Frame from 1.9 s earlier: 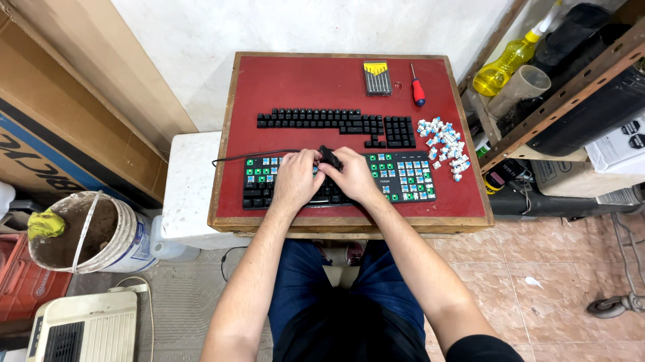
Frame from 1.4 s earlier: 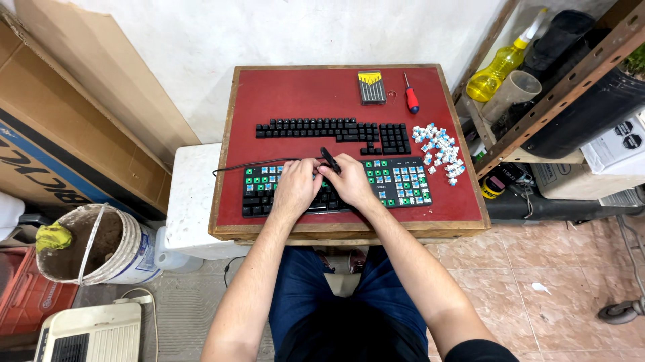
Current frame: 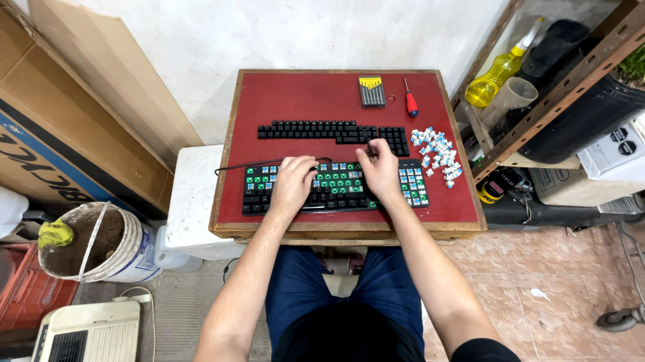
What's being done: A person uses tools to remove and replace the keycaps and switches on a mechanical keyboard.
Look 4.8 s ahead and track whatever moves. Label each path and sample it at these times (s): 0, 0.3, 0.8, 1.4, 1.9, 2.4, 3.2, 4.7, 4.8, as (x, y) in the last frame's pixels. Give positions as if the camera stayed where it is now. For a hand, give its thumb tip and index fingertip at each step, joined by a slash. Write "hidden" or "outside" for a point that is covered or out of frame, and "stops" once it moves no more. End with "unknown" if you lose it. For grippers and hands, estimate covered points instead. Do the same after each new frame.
black keycap and switch puller: (371, 151) (376, 152) (375, 148) (376, 149) (375, 147) (383, 141) (388, 131) (354, 151) (352, 151)
black keycap: (313, 169) (323, 150) (331, 142) stops
left hand: (316, 171)/(318, 162) (328, 156)/(326, 147) (331, 147)/(328, 139) (331, 144)/(329, 139) (334, 152)/(327, 147) (317, 169)/(312, 166) (317, 167)/(314, 167) (322, 178)/(320, 168) (320, 177)/(318, 170)
right hand: (358, 152)/(365, 150) (367, 156)/(372, 157) (368, 155)/(372, 156) (367, 157)/(372, 157) (367, 157)/(372, 157) (373, 146)/(378, 146) (390, 140)/(381, 141) (335, 157)/(337, 158) (333, 157)/(336, 159)

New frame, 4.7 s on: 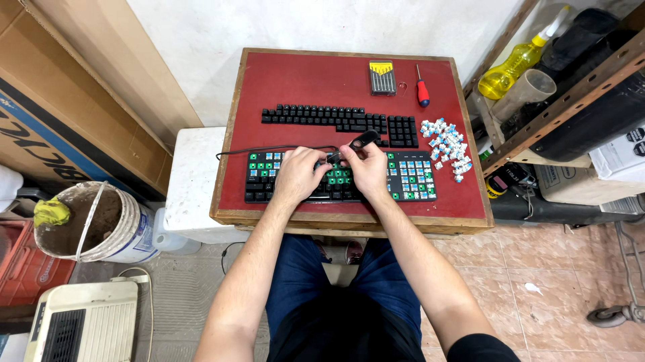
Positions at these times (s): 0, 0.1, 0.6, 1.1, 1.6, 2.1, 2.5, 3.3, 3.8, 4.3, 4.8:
black keycap and switch puller: (363, 140) (360, 140) (324, 146) (323, 143) (321, 150) (363, 123) (370, 130) (373, 129) (373, 128) (391, 124) (392, 124)
black keycap: (331, 159) (329, 158) hidden hidden hidden (316, 156) (312, 151) (329, 127) stops
blue and white key switch: hidden hidden hidden hidden hidden (373, 143) (378, 148) (382, 148) (382, 148) (394, 145) (395, 145)
left hand: (327, 167)/(326, 156) (325, 166)/(324, 158) (322, 167)/(323, 159) (322, 166)/(318, 165) (320, 166)/(318, 156) (316, 161)/(319, 152) (316, 157)/(316, 147) (329, 134)/(329, 126) (333, 132)/(330, 126) (350, 134)/(354, 128) (349, 137)/(354, 134)
right hand: (342, 146)/(345, 147) (341, 146)/(344, 148) (321, 159)/(327, 152) (320, 158)/(325, 155) (319, 164)/(321, 156) (361, 138)/(368, 134) (368, 144)/(376, 142) (373, 143)/(378, 143) (372, 144)/(378, 143) (387, 139)/(390, 136) (387, 138)/(391, 136)

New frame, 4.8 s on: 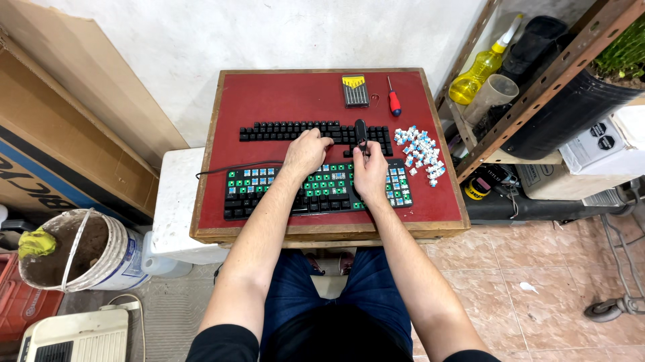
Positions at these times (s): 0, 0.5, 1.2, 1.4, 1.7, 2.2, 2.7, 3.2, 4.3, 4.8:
black keycap and switch puller: (361, 135) (358, 137) (403, 140) (422, 142) (378, 135) (299, 171) (317, 156) (324, 155) (294, 163) (292, 163)
left hand: (324, 149)/(329, 146) (298, 162)/(296, 157) (293, 172)/(289, 169) (293, 173)/(289, 170) (291, 172)/(288, 170) (289, 173)/(286, 171) (288, 173)/(287, 169) (293, 182)/(293, 172) stops
right hand: (358, 148)/(361, 146) (354, 151)/(359, 146) (399, 152)/(405, 153) (413, 153)/(425, 153) (384, 148)/(377, 150) (292, 184)/(292, 179) (305, 164)/(304, 164) (306, 163)/(307, 161) (293, 173)/(298, 170) (294, 173)/(297, 169)

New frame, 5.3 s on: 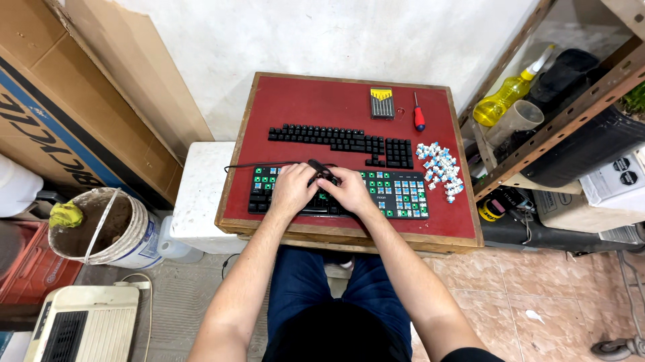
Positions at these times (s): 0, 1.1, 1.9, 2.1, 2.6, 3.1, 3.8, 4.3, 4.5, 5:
black keycap and switch puller: (321, 170) (350, 146) (350, 147) (350, 148) (348, 148) (375, 160) (406, 156) (320, 174) (318, 176) (319, 181)
blue and white key switch: hidden (356, 165) (356, 166) (356, 166) (353, 167) (387, 178) hidden hidden hidden hidden
left hand: (319, 181)/(317, 174) (324, 154)/(323, 146) (324, 149)/(322, 144) (324, 149)/(321, 144) (310, 172)/(306, 167) stops
right hand: (317, 181)/(318, 173) (346, 159)/(348, 161) (345, 159)/(347, 160) (346, 159)/(348, 160) (342, 163)/(343, 161) (374, 176)/(376, 174) (406, 172)/(397, 170) (309, 187)/(310, 182) (308, 187)/(311, 183) (312, 187)/(315, 187)

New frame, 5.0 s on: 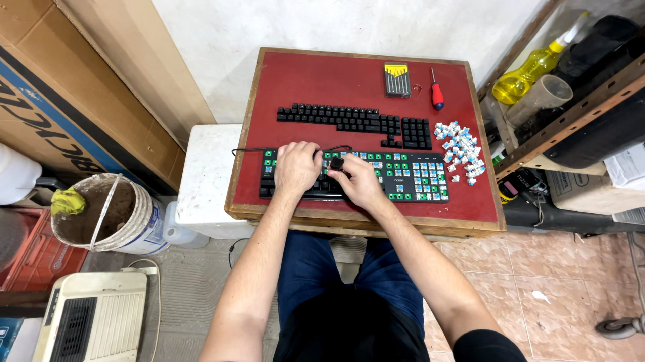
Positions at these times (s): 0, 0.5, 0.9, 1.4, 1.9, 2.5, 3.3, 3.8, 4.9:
black keycap and switch puller: (337, 164) (360, 142) (367, 133) (329, 146) (324, 149) (325, 148) (330, 152) (329, 147) (358, 128)
black keycap: hidden (326, 157) (316, 163) hidden hidden hidden hidden hidden (326, 129)
left hand: (321, 153)/(319, 149) (329, 165)/(329, 148) (325, 162)/(325, 153) (326, 162)/(328, 156) (325, 165)/(321, 166) (323, 166)/(320, 166) (323, 165)/(322, 157) (322, 165)/(328, 155) (326, 133)/(321, 131)
right hand: (329, 170)/(331, 170) (342, 147)/(342, 143) (352, 143)/(348, 146) (325, 156)/(332, 160) (324, 160)/(327, 160) (324, 159)/(326, 161) (322, 163)/(323, 156) (323, 163)/(329, 153) (356, 141)/(356, 141)

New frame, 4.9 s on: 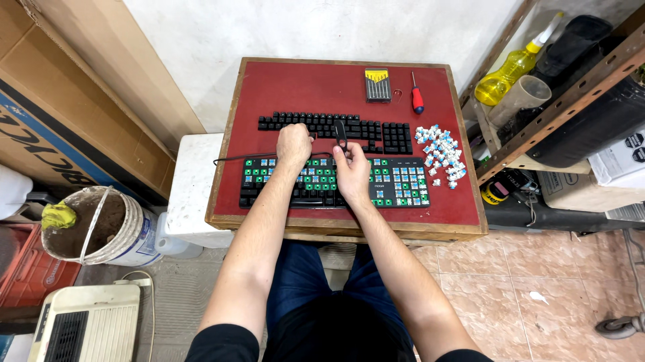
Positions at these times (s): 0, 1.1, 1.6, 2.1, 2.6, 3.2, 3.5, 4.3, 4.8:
black keycap and switch puller: (341, 134) (340, 135) (359, 150) (452, 151) (342, 152) (301, 170) (306, 171) (340, 143) (340, 138)
blue and white key switch: (347, 153) (347, 155) (369, 166) hidden hidden hidden hidden hidden hidden
left hand: (311, 140)/(307, 137) (312, 150)/(305, 148) (307, 163)/(302, 158) (306, 161)/(302, 157) (300, 158)/(300, 159) (298, 160)/(298, 160) (298, 159)/(298, 160) (305, 171)/(304, 160) (304, 169)/(303, 159)
right hand: (339, 147)/(339, 147) (333, 152)/(339, 147) (351, 162)/(357, 158) (443, 161)/(446, 165) (331, 167)/(332, 161) (298, 180)/(302, 175) (300, 179)/(304, 177) (322, 151)/(324, 149) (329, 148)/(328, 151)

